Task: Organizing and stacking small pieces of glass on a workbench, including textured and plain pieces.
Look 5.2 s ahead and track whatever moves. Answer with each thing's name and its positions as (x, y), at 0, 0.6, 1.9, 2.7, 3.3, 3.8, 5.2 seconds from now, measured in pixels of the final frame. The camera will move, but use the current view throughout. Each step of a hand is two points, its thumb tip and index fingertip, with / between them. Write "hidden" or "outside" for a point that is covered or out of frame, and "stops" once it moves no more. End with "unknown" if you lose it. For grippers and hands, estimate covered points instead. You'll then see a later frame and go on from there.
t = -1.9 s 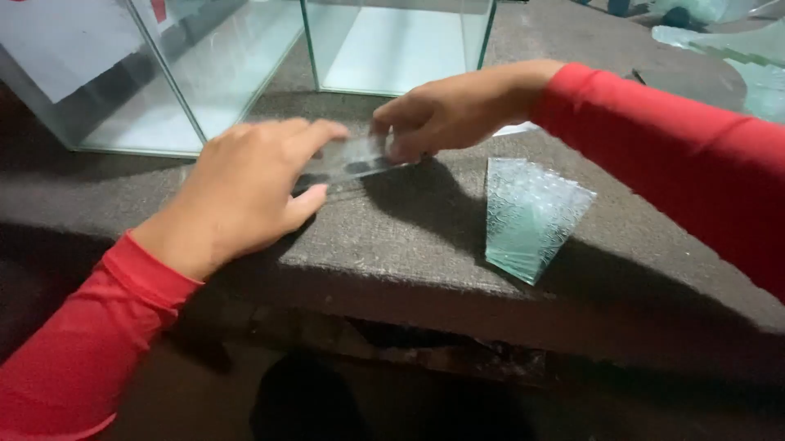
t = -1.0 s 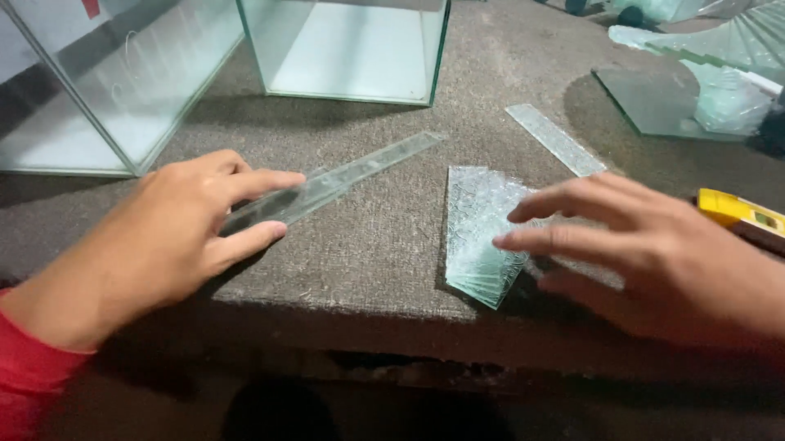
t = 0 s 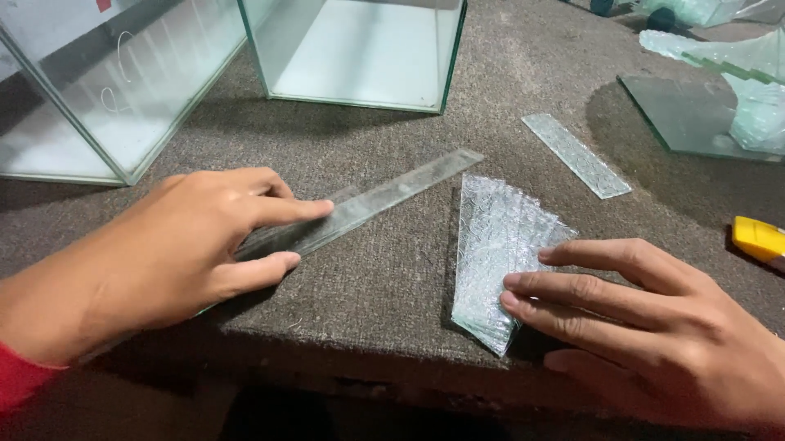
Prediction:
long clear glass strips: (343, 214) (406, 211) (384, 247) stops
textured rectangular glass piece: (577, 156) (577, 156) (577, 156) (585, 159) (598, 147) (522, 273) (705, 160)
fanned stack of textured glass: (500, 257) (499, 259) (527, 266) stops
left hand: (293, 262)/(330, 212) (367, 234)/(402, 201) (355, 286)/(404, 193) (441, 361)/(423, 338) (426, 353)/(436, 343) (492, 436)/(436, 317) outside/(540, 332)
right hand: (550, 361)/(508, 302) (549, 364)/(505, 306) (629, 359)/(615, 275) (557, 153)/(584, 89) (594, 150)/(554, 69) (548, 277)/(478, 194) (770, 138)/(544, 66)

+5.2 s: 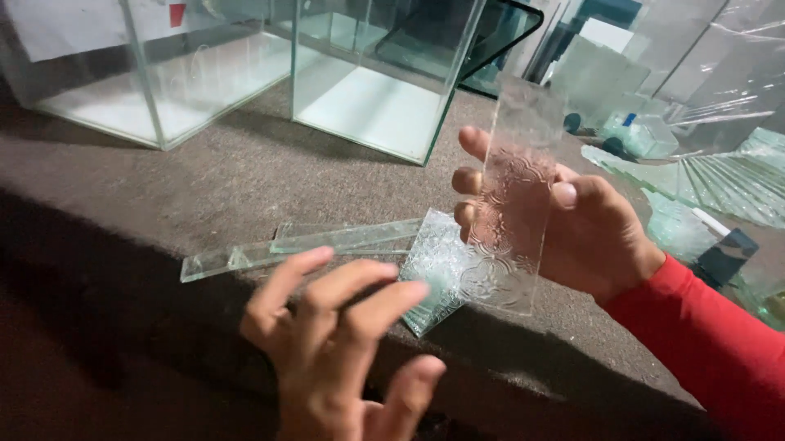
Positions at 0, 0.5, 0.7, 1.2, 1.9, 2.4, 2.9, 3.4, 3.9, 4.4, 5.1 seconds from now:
textured rectangular glass piece: (514, 196) (572, 239) (581, 243) (541, 209) (448, 233) (436, 258) (426, 270) (428, 274) (434, 267) (432, 261) (429, 260)
left hand: (428, 363)/(422, 294) outside/(582, 358) outside/(584, 368) (524, 356)/(476, 250) (416, 264)/(405, 207) (371, 277)/(374, 268) (388, 295)/(397, 295) (362, 286)/(404, 297) (353, 286)/(405, 297) (354, 285)/(401, 300) (377, 291)/(398, 298)
right hand: (557, 197)/(467, 141) (623, 230)/(487, 151) (637, 234)/(488, 148) (574, 270)/(488, 111) (468, 273)/(410, 209) (466, 255)/(418, 229) (447, 266)/(405, 253) (447, 270)/(405, 254) (449, 267)/(398, 249) (467, 193)/(429, 185) (454, 207)/(435, 204)

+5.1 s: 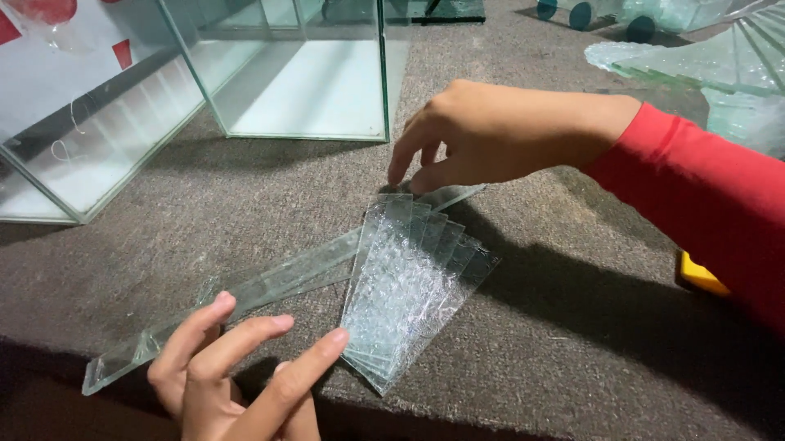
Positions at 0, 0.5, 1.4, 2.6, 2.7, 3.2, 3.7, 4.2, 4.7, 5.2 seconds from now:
textured rectangular glass piece: (380, 276) (378, 276) (360, 288) (369, 276) (369, 277) (368, 279) (364, 282) (373, 282) (381, 277) (389, 274)
left hand: (315, 339)/(348, 339) (277, 344)/(337, 335) (310, 363)/(326, 357) (334, 339)/(334, 333) (333, 338)/(335, 335) (315, 340)/(322, 337) (297, 366)/(322, 357) (336, 356)/(334, 353) (335, 352)/(336, 356) (338, 348)/(329, 350)
right hand: (413, 189)/(393, 190) (412, 193)/(399, 191) (516, 261)/(486, 219) (408, 340)/(378, 333) (408, 341)/(378, 331) (406, 347)/(379, 328) (407, 361)/(385, 330) (470, 371)/(449, 339) (444, 438)/(422, 384) (448, 439)/(422, 383)

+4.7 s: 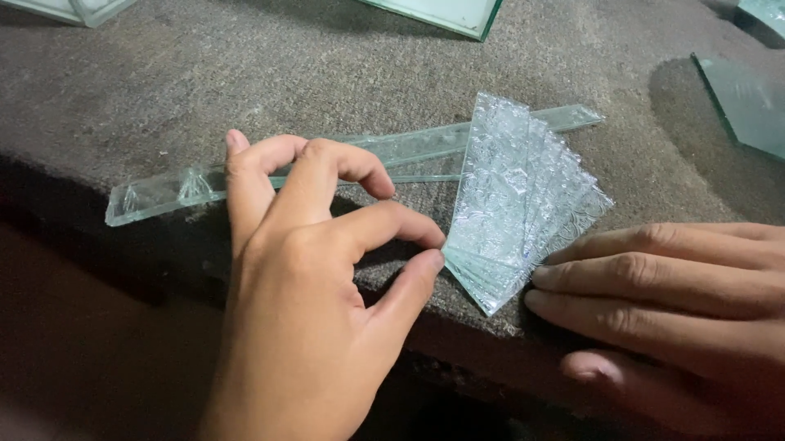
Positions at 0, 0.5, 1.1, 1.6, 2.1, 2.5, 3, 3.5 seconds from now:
right hand: (559, 366)/(527, 306) (567, 369)/(527, 305) (554, 350)/(519, 294) (554, 328)/(518, 295) (559, 336)/(519, 295) (582, 329)/(531, 290) (547, 234)/(569, 208) (526, 263)/(516, 250)

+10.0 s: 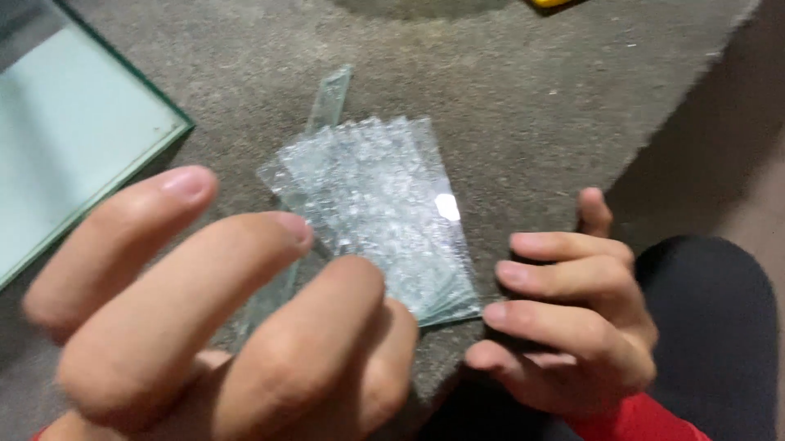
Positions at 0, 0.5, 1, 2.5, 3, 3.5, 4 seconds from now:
right hand: (479, 357)/(499, 315) (472, 357)/(502, 294) (462, 334)/(488, 251) (455, 335)/(484, 266) (468, 335)/(490, 274) (466, 337)/(487, 276) (480, 306)/(493, 278)

